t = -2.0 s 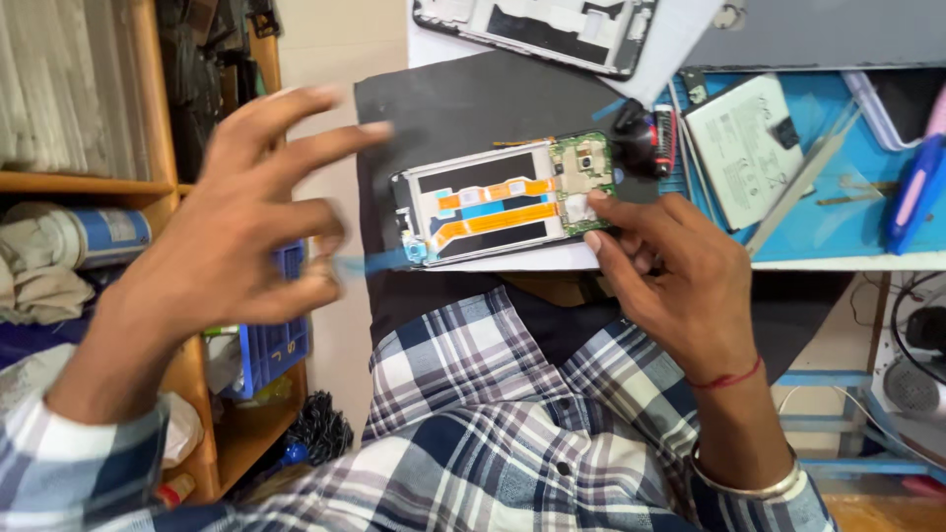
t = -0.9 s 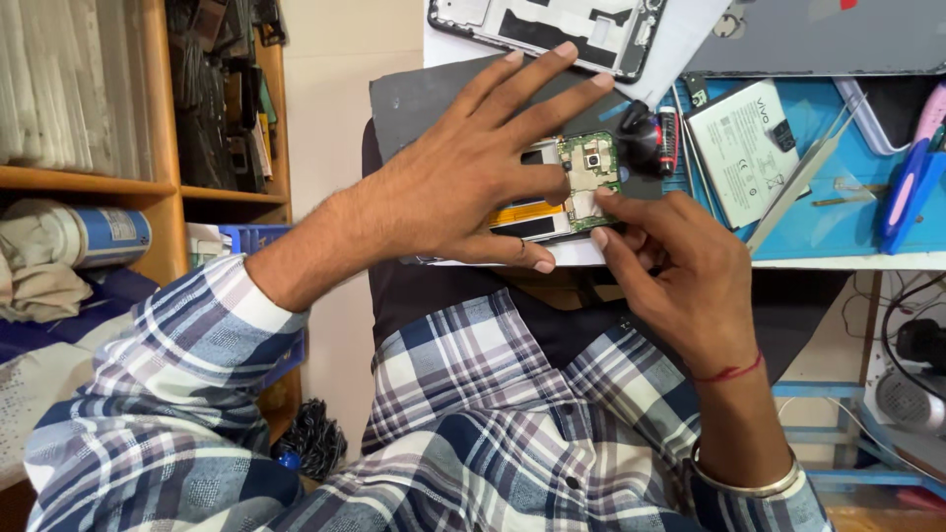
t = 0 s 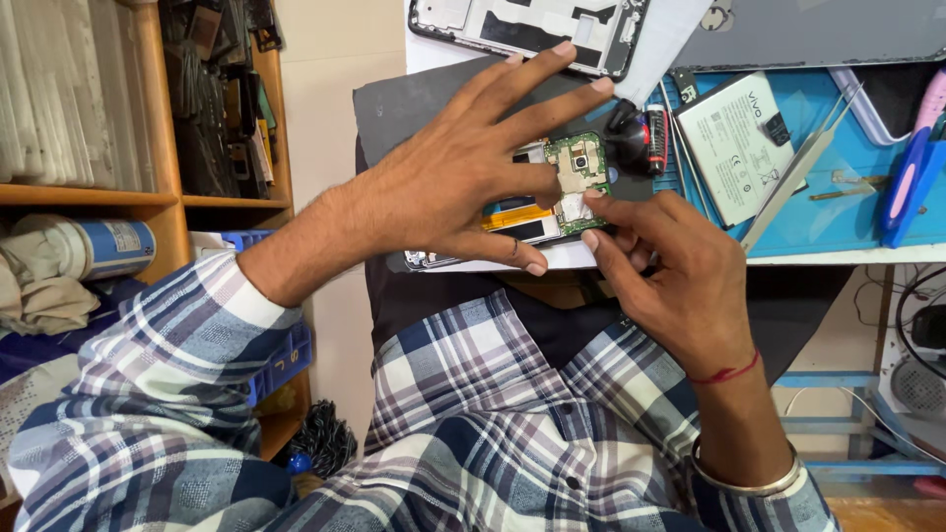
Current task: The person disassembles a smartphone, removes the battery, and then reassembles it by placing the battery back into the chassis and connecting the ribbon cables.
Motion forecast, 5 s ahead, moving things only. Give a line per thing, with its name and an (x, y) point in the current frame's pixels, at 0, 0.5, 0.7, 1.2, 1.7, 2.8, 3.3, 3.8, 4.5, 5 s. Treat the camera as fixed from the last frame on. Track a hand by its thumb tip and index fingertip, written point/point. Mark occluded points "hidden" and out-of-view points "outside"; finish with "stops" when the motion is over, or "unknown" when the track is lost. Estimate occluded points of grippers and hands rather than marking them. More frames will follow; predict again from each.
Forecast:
blue adhesive backing strip: hidden hidden hidden hidden hidden hidden hidden (371, 244) (316, 319) hidden
left hand: (542, 281)/(543, 198) (540, 272)/(540, 200) (539, 269)/(530, 200) (543, 269)/(537, 197) (542, 272)/(544, 200) (556, 209)/(574, 192) (526, 204)/(552, 182) (320, 248)/(312, 244) (294, 272)/(281, 263) (377, 242)/(365, 215)
right hand: (588, 239)/(592, 200) (589, 239)/(593, 200) (588, 239)/(592, 200) (595, 237)/(598, 200) (593, 238)/(596, 202) (597, 240)/(604, 203) (598, 238)/(600, 198) (594, 240)/(597, 198) (569, 236)/(574, 192) (577, 237)/(586, 192)

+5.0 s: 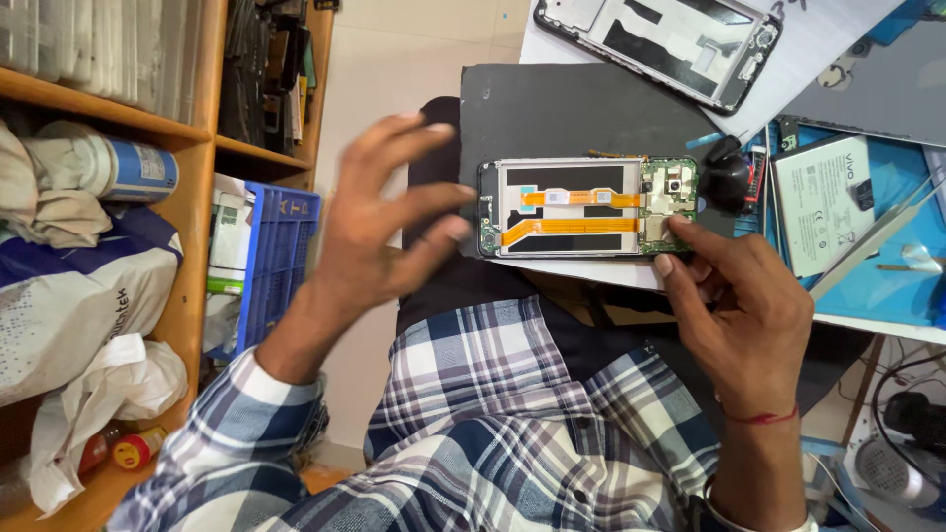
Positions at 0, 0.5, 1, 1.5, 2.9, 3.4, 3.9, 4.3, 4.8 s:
left hand: (463, 229)/(456, 200) (565, 273)/(567, 215) (604, 279)/(601, 207) (596, 300)/(595, 210) (619, 234)/(635, 207) (575, 208)/(610, 202) (536, 223)/(556, 211) (585, 232)/(604, 210) (592, 231)/(634, 208)
right hand: (662, 261)/(683, 218) (668, 266)/(683, 226) (668, 269)/(681, 229) (669, 268)/(682, 228) (678, 276)/(662, 213) (665, 275)/(648, 218) (671, 276)/(647, 215) (667, 277)/(648, 219) (650, 288)/(648, 210)

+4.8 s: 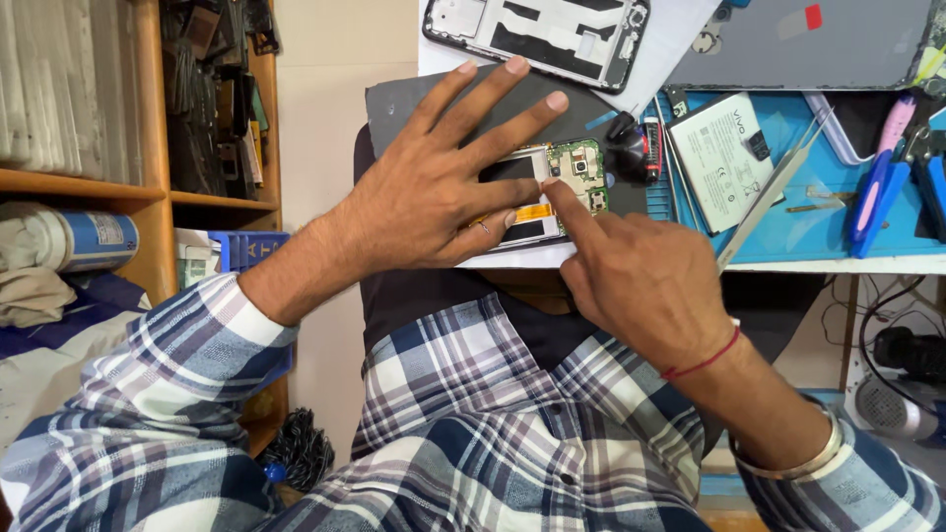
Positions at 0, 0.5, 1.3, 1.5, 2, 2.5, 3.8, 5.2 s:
white Vivo phone battery: (723, 161) (723, 161) (710, 153) (712, 151) (789, 125) (871, 15) outside (908, 297)
long steel tweezers: (766, 199) (766, 199) (766, 199) (766, 199) (795, 205) stops
right hand: (575, 258)/(555, 183) (581, 263)/(565, 174) (702, 174)/(739, 111) (680, 171)/(743, 89) (806, 101)/(861, 44) (927, 21)/outside outside outside/(926, 307)

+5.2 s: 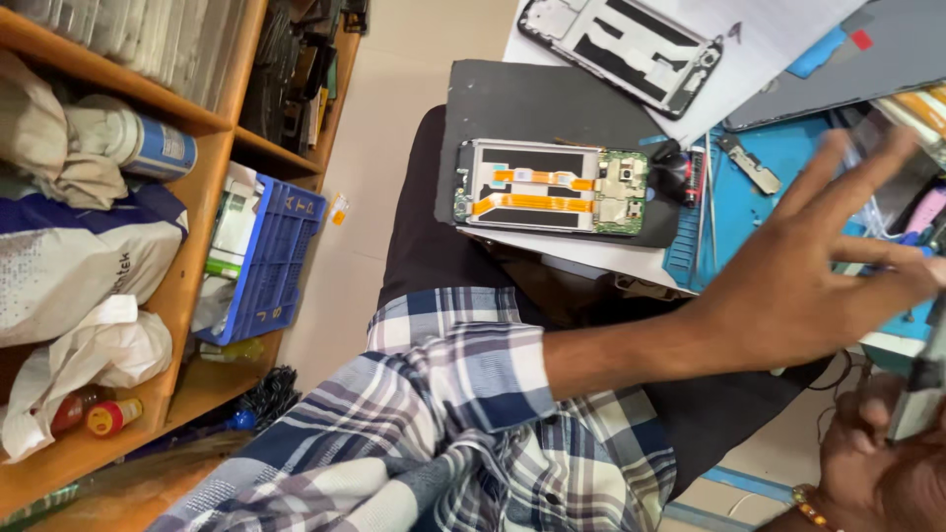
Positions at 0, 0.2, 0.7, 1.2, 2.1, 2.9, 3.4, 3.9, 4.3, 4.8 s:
white Vivo phone battery: (919, 392) (814, 311) (539, 227) (543, 184) (551, 178) (536, 181) (525, 175) (527, 180) (536, 182) (548, 181)
left hand: (921, 286)/(879, 169) (743, 287)/(772, 225) (483, 238)/(488, 179) (475, 236)/(443, 141) (478, 228)/(456, 149) (481, 229)/(459, 150) (478, 224)/(455, 145) (476, 212)/(452, 151) (510, 216)/(510, 156) (517, 219)/(512, 164)
right hand: outside/(937, 403) (802, 394)/(846, 318) (542, 303)/(575, 192) (562, 247)/(568, 148) (562, 244)/(573, 141) (552, 244)/(554, 142) (556, 227)/(567, 138) (539, 233)/(534, 197) (534, 255)/(543, 195) (538, 271)/(562, 212)

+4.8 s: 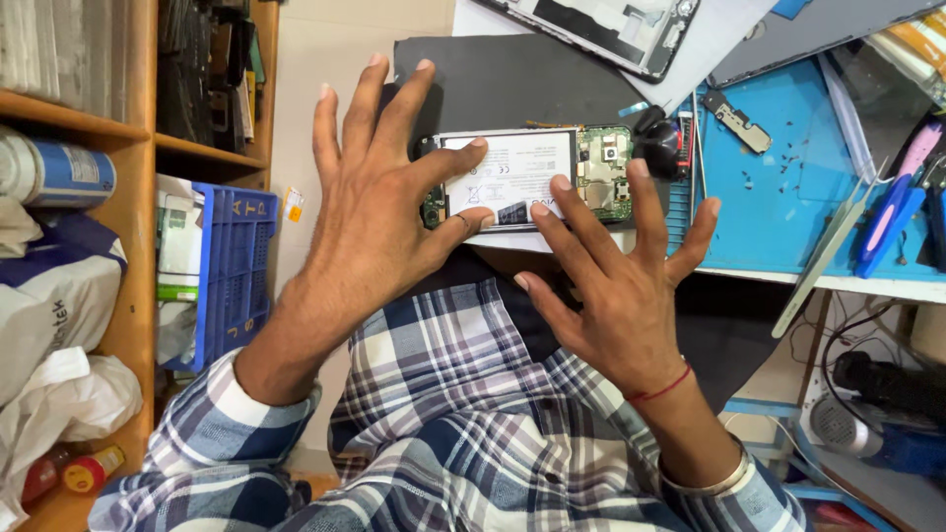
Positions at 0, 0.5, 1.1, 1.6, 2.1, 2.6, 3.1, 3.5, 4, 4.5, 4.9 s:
left hand: (485, 224)/(471, 164) (489, 228)/(469, 161) (518, 235)/(534, 186) (536, 241)/(551, 199) (537, 244)/(549, 202) (537, 242)/(554, 199) (547, 233)/(568, 209) (550, 229)/(566, 210) (553, 235)/(570, 207) (548, 233)/(570, 208) (547, 228)/(575, 203)
right hand: (517, 275)/(534, 209) (522, 285)/(592, 177) (561, 262)/(597, 218) (548, 273)/(580, 225) (542, 282)/(580, 225) (543, 279)/(576, 224) (592, 299)/(617, 276) (616, 309)/(643, 287) (622, 304)/(647, 285) (625, 302)/(650, 282) (626, 301)/(650, 277)

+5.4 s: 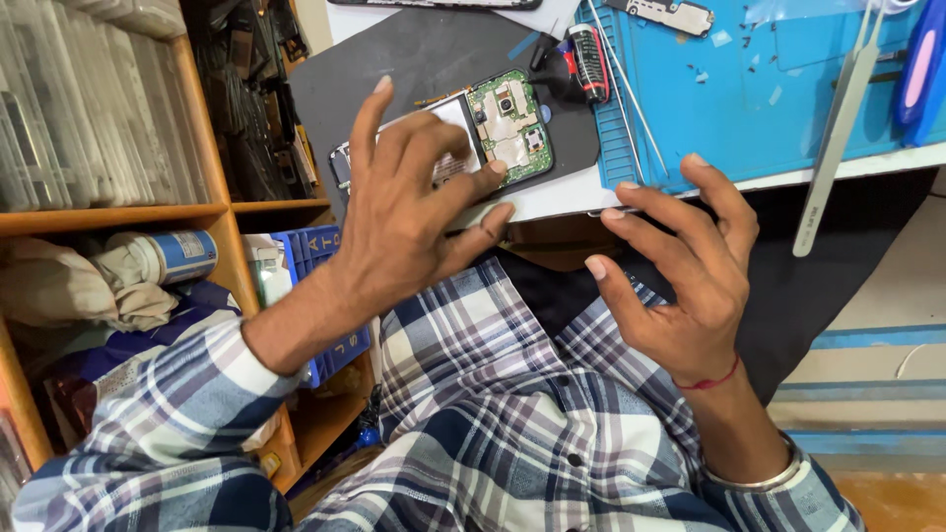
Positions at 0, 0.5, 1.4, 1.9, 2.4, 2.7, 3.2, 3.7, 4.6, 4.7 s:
black motherboard cover: hidden hidden outside (941, 24) (890, 65) (860, 90) (780, 29) (446, 61) (482, 184) (469, 156)
left hand: (512, 212)/(499, 171) (503, 231)/(491, 180) (499, 235)/(492, 172) (461, 224)/(445, 182) (479, 213)/(459, 171) (512, 220)/(495, 187) (598, 150)/(555, 33) (424, 77)/(393, 11) (467, 175)/(444, 84) (447, 153)/(415, 65)
right hand: (595, 253)/(614, 219) (598, 254)/(615, 216) outside unknown

